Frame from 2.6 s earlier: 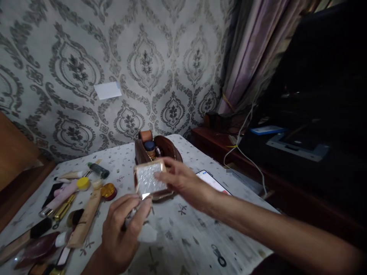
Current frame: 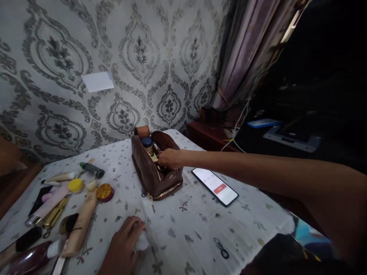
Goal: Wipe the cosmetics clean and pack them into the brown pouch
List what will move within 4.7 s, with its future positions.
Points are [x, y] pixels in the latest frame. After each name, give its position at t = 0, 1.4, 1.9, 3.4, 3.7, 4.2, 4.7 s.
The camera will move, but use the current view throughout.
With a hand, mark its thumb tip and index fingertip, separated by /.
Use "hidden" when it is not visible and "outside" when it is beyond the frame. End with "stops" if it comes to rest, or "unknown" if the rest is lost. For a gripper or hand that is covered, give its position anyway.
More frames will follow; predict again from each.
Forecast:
foundation bottle with black cap: [16, 246] [16, 246] [16, 246] outside [31, 246] [120, 226] [120, 227]
white wipe: [141, 242] [140, 232] [134, 244] outside outside [98, 250] [134, 231]
left hand: [128, 248]/[147, 228] [140, 230]/[146, 219] [118, 256]/[133, 230] outside outside/[18, 255] [102, 246]/[106, 225] [125, 236]/[134, 215]
right hand: [167, 166]/[160, 165] [172, 192]/[162, 182] [166, 193]/[158, 180] [91, 258]/[93, 258] [91, 258]/[88, 244] [114, 238]/[119, 229] [122, 243]/[114, 236]

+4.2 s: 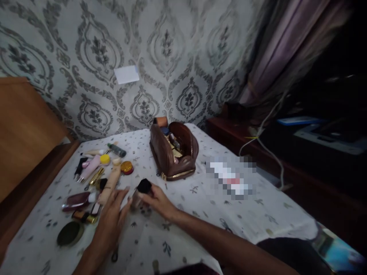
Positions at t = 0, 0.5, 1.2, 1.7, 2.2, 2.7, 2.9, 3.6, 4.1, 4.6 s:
foundation bottle with black cap: [139, 193] [139, 194] [139, 195] [135, 196] [142, 197] [141, 198] [143, 194] [145, 200] [141, 199] [144, 193]
white wipe: [125, 202] [152, 195] [134, 184] [122, 181] [132, 189] [130, 181] [126, 183] [135, 185] [124, 182] [132, 184]
left hand: [128, 200]/[131, 188] [145, 197]/[153, 184] [139, 177]/[136, 185] [128, 175]/[126, 186] [133, 176]/[135, 185] [132, 175]/[137, 175] [128, 175]/[134, 174] [133, 177]/[136, 174] [125, 175]/[133, 176] [131, 177]/[136, 171]
right hand: [138, 194]/[140, 192] [141, 204]/[135, 198] [136, 198]/[135, 201] [133, 201]/[132, 202] [133, 203]/[138, 204] [134, 207]/[133, 198] [138, 204]/[135, 195] [135, 198]/[136, 194] [135, 199]/[133, 195] [139, 192]/[138, 185]

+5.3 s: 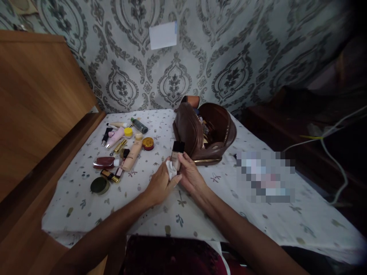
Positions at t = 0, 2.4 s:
foundation bottle with black cap: [177, 156] [213, 148]
white wipe: [171, 170] [163, 168]
left hand: [178, 175]/[175, 158] [167, 162]/[166, 164]
right hand: [178, 154]/[179, 153] [214, 154]/[213, 142]

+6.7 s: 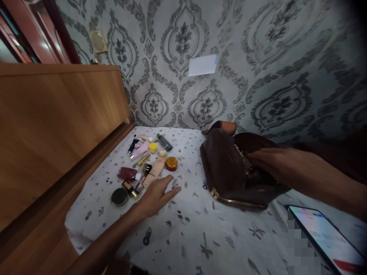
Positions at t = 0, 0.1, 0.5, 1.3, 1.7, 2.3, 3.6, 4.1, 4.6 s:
dark red bottle with white cap: [128, 174] [128, 174] [127, 174] [133, 166] [184, 192] [192, 193] [187, 216] [190, 211] [194, 201]
white wipe: hidden hidden [114, 165] [120, 166] [174, 204] [184, 208] [180, 200] [182, 193] [192, 211]
left hand: [180, 186]/[174, 192] [164, 181]/[160, 185] [120, 164]/[121, 166] [133, 171]/[135, 162] [178, 193]/[175, 185] [191, 200]/[184, 178] [180, 185]/[180, 174] [178, 175]/[182, 174] [197, 214]/[186, 181]

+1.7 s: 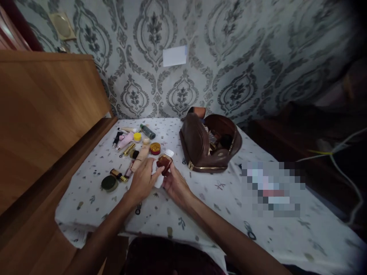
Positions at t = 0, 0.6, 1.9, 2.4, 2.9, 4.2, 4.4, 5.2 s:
dark red bottle with white cap: [165, 163] [171, 163] [167, 178] [169, 174] [172, 168] [173, 164] [171, 163] [168, 166]
white wipe: [158, 176] [167, 177] [162, 170] [164, 166] [172, 178] [163, 171] [162, 169] [162, 178]
left hand: [160, 166]/[158, 162] [171, 170]/[165, 155] [161, 158]/[162, 152] [159, 151]/[163, 152] [176, 179]/[166, 157] [164, 166]/[164, 163] [161, 164]/[163, 164] [167, 174]/[168, 173]
right hand: [169, 161]/[160, 159] [175, 162]/[167, 159] [164, 177]/[157, 172] [173, 166]/[163, 168] [172, 164]/[168, 162] [172, 168]/[175, 160] [172, 169]/[175, 160] [168, 171]/[175, 167]

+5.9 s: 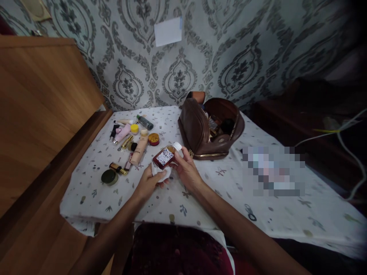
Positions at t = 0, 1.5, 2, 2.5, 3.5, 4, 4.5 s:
dark red bottle with white cap: [165, 157] [187, 165] [240, 109] [224, 126] [219, 132] stops
white wipe: [162, 172] [173, 143] [215, 156] hidden hidden hidden hidden
left hand: [168, 170]/[165, 165] [182, 139]/[183, 141] [217, 157]/[221, 144] [206, 165]/[220, 147] [204, 165]/[219, 147] [201, 163]/[218, 147] [200, 160]/[219, 147]
right hand: [175, 152]/[175, 146] [190, 166]/[189, 156] [239, 109]/[248, 90] [225, 130]/[221, 123] [224, 142]/[221, 139] [225, 143]/[226, 145] [227, 138]/[224, 139]

